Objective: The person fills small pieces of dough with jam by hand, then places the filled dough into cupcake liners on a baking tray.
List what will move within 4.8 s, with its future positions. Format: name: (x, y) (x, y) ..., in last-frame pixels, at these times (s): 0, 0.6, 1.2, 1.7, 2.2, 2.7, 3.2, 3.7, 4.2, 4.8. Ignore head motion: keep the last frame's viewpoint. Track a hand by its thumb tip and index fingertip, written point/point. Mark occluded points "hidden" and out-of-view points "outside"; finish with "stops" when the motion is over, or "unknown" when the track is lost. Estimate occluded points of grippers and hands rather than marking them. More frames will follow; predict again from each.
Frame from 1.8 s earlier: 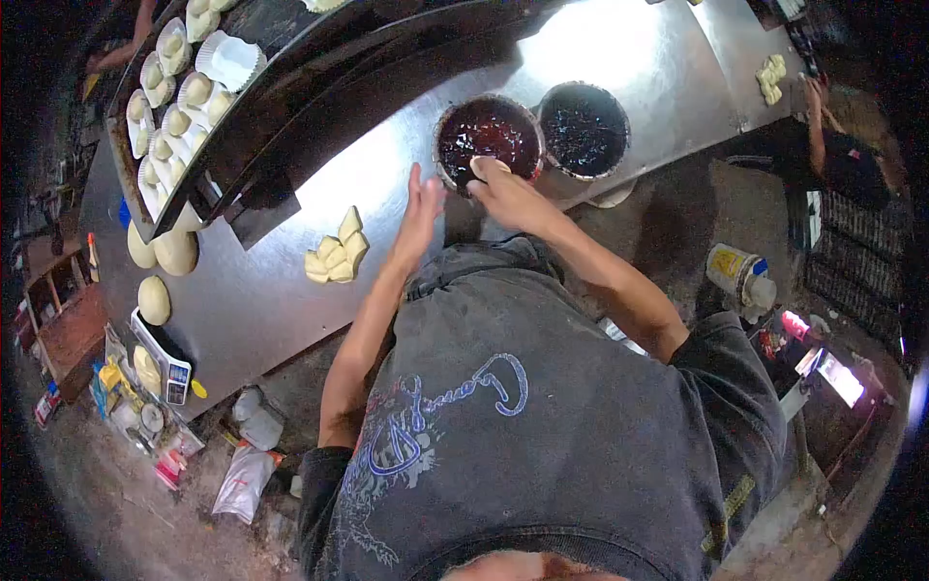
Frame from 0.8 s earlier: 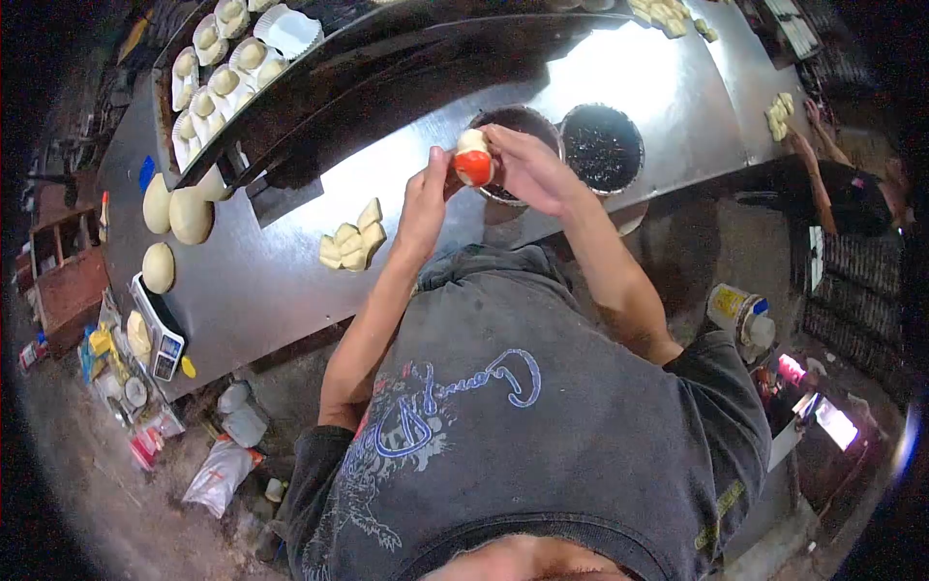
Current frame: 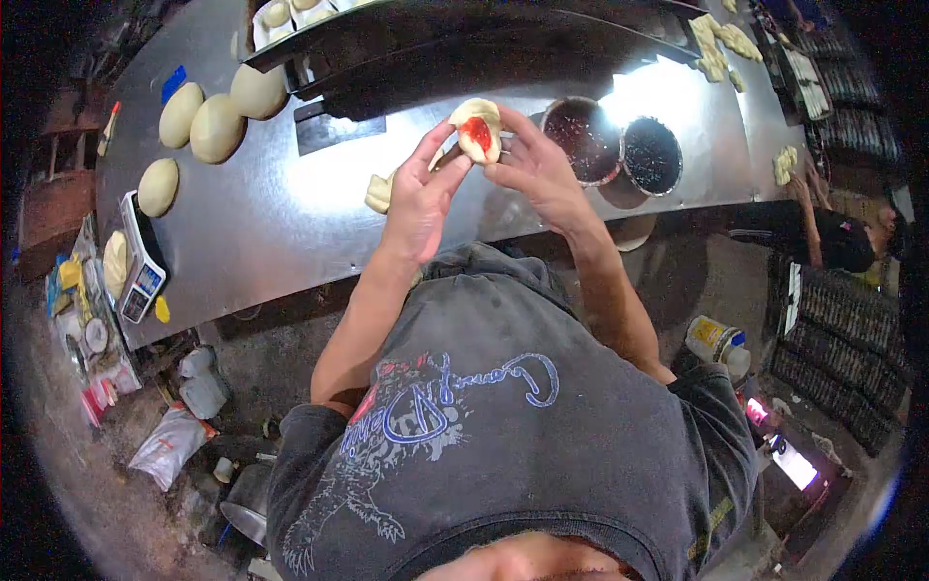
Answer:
small dough piece: (476, 131) (486, 178) (462, 157) (466, 119) (456, 131) (474, 123) (462, 138) (480, 174) (480, 169) (490, 185)
left hand: (463, 153)/(460, 122) (470, 184)/(474, 178) (442, 114)/(469, 139) (447, 116)/(461, 87) (427, 97)/(456, 95) (445, 107)/(475, 93) (467, 120)/(478, 109) (435, 115)/(498, 162) (425, 150)/(414, 129) (321, 244)/(318, 231)
right hand: (488, 162)/(490, 110) (501, 155)/(493, 161) (443, 167)/(455, 150) (455, 112)/(466, 104) (447, 138)/(446, 113) (450, 120)/(492, 93) (470, 124)/(475, 112) (453, 120)/(462, 106) (464, 185)/(467, 145) (428, 182)/(419, 156)

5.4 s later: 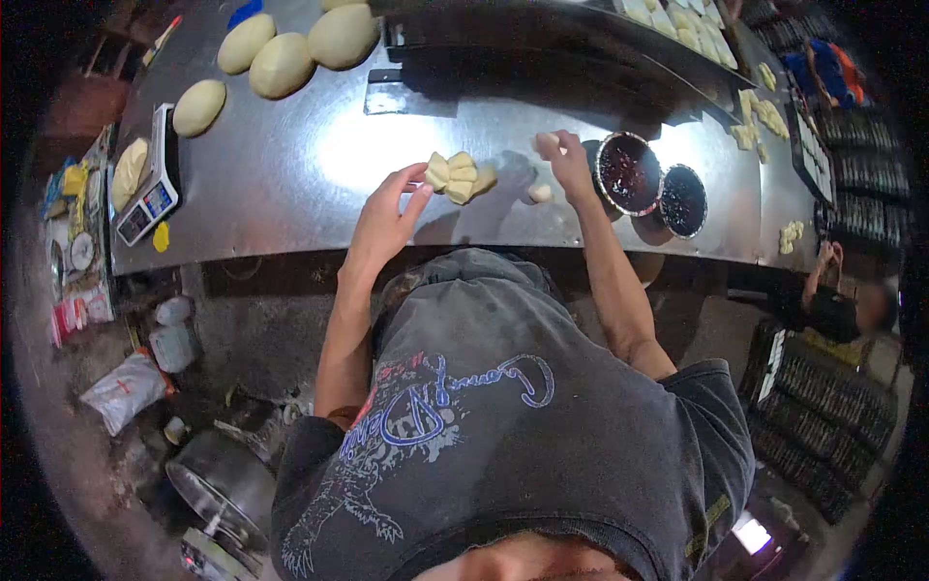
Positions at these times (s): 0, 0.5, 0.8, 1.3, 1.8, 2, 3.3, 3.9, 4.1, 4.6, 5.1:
small dough piece: (547, 144) (540, 133) (589, 161) (637, 193) (623, 187) (650, 161) (523, 147) (575, 88) (554, 78) (530, 94) (534, 126)
left hand: (429, 187)/(424, 164) (524, 103)/(516, 70) (655, 175)/(656, 146) (634, 211)/(644, 162) (607, 150)/(603, 138) (633, 153)/(630, 139) (520, 93)/(540, 129) (574, 104)/(578, 73) (564, 90)/(557, 55) (513, 52)/(554, 88) (580, 107)/(577, 99)
right hand: (535, 139)/(542, 141) (539, 152)/(546, 127) (614, 154)/(613, 135) (643, 179)/(639, 178) (628, 168)/(621, 176) (666, 145)/(649, 143) (515, 178)/(523, 153) (570, 93)/(576, 84) (565, 76)/(567, 72) (533, 96)/(548, 85) (563, 97)/(543, 89)

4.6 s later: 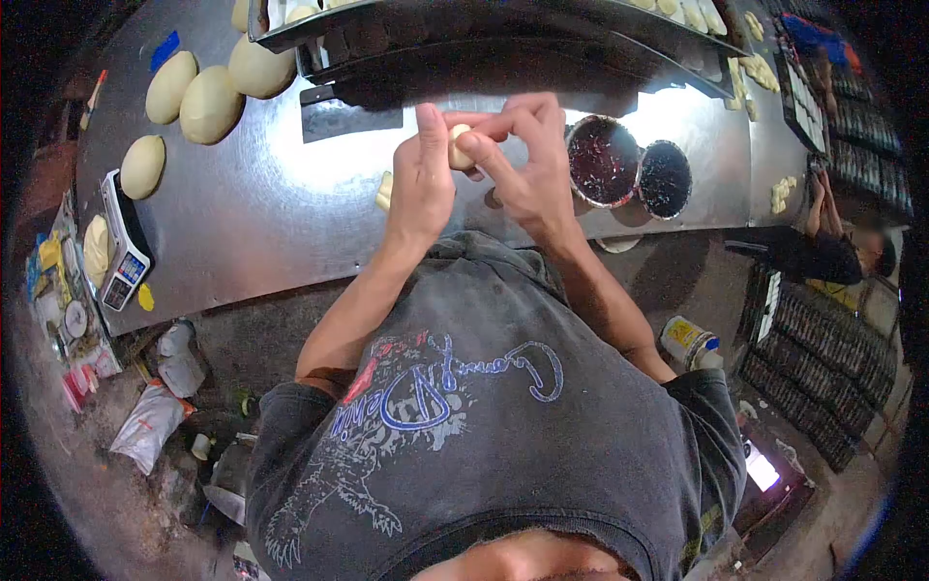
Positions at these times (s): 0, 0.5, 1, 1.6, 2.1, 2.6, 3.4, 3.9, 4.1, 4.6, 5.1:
small dough piece: (506, 195) (506, 195) (506, 195) (506, 195) (506, 195) (526, 48) outside hidden hidden hidden hidden
small dough piece: (462, 147) (474, 180) (484, 209) hidden hidden hidden hidden hidden hidden hidden hidden
left hand: (429, 104)/(493, 126) (522, 175)/(523, 144) (365, 128)/(335, 85) (280, 169)/(279, 149) (294, 155)/(292, 140) (295, 142)/(297, 126) (254, 184)/(258, 168) (319, 198)/(335, 178) (358, 250)/(357, 228) (317, 382)/(313, 370) (269, 499)/(267, 493)
right hand: (467, 146)/(485, 125) (503, 145)/(480, 128) (483, 222)/(475, 196) outside (507, 154)/(505, 140) (530, 61)/(532, 31) outside (444, 198)/(433, 169) (446, 223)/(429, 182) (335, 258)/(322, 239) (316, 320)/(315, 323)

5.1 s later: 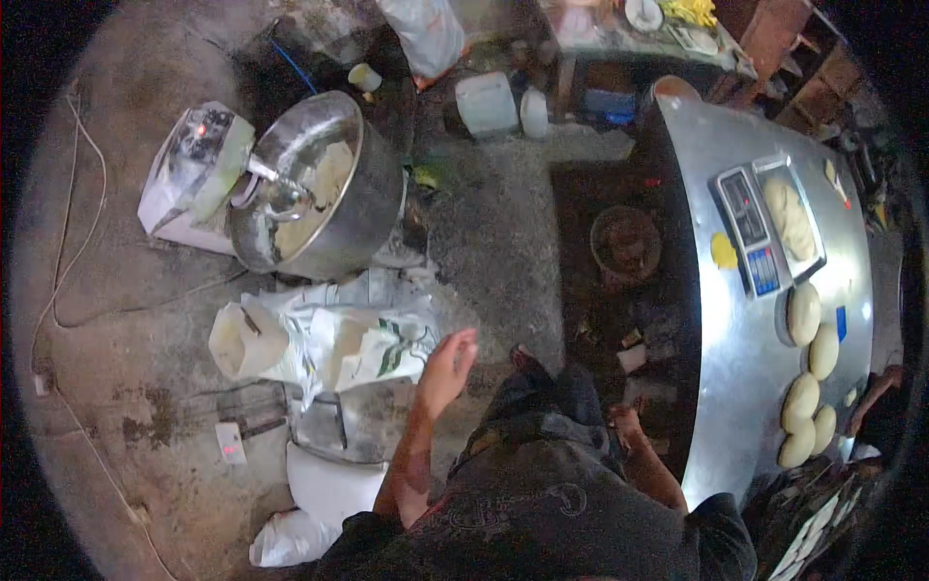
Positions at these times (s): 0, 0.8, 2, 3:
left hand: (474, 346)/(472, 330) (414, 183)/(417, 188) (354, 113)/(360, 113) (380, 93)/(383, 96)
right hand: (613, 408)/(609, 404) (479, 60)/(478, 60) (262, 39)/(261, 39) (304, 58)/(307, 56)

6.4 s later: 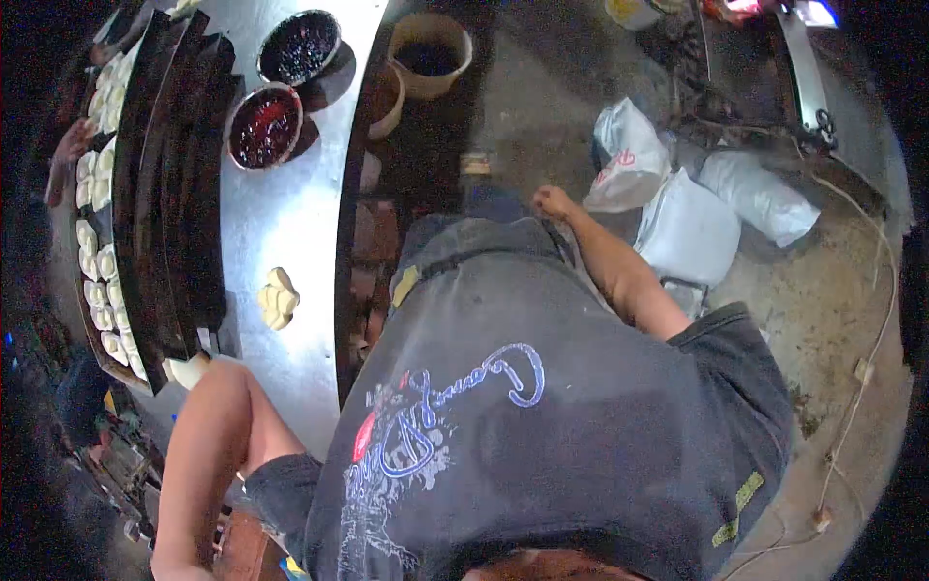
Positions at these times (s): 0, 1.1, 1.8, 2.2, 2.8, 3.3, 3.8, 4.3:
small dough piece: hidden (254, 334) (263, 285) (161, 321) (225, 202) (237, 166) (238, 182) (177, 291)
left hand: outside (319, 345)/(315, 338) (269, 351)/(256, 336) (134, 370)/(125, 339) (256, 217)/(187, 219) (225, 236)/(251, 227) (229, 235)/(250, 224) (173, 313)/(189, 284)
right hand: (531, 200)/(532, 202) (291, 316)/(285, 315) (264, 290)/(260, 277) (169, 328)/(160, 310) (212, 196)/(217, 196) (226, 166)/(239, 159) (220, 170)/(231, 180) (176, 288)/(169, 277)

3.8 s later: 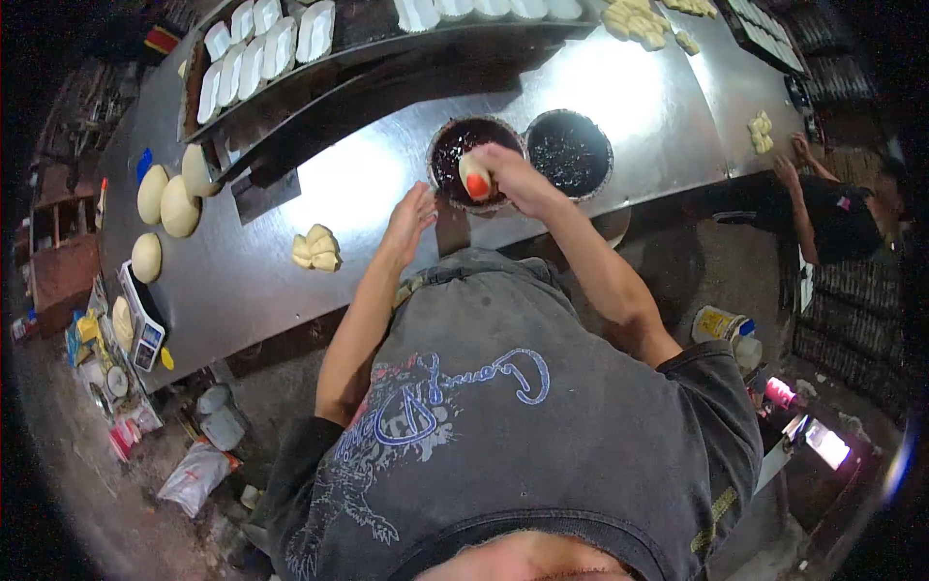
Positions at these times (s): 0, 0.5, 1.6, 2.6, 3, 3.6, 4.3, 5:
small dough piece: (475, 176) (378, 194) (324, 234) (369, 217) (409, 177) (381, 117) (412, 25) (412, 25)
left hand: (418, 183)/(425, 185) (349, 197)/(384, 197) (301, 248)/(313, 219) (357, 218)/(371, 186) (392, 149)/(417, 152) (376, 112)/(321, 81) (331, 253)/(327, 243) (317, 270)/(309, 258)
right hand: (478, 152)/(470, 163) (399, 210)/(383, 175) (329, 219)/(336, 228) (363, 192)/(379, 188) (406, 186)/(410, 165) (375, 106)/(374, 105) (385, 201)/(388, 200) (311, 254)/(304, 245)

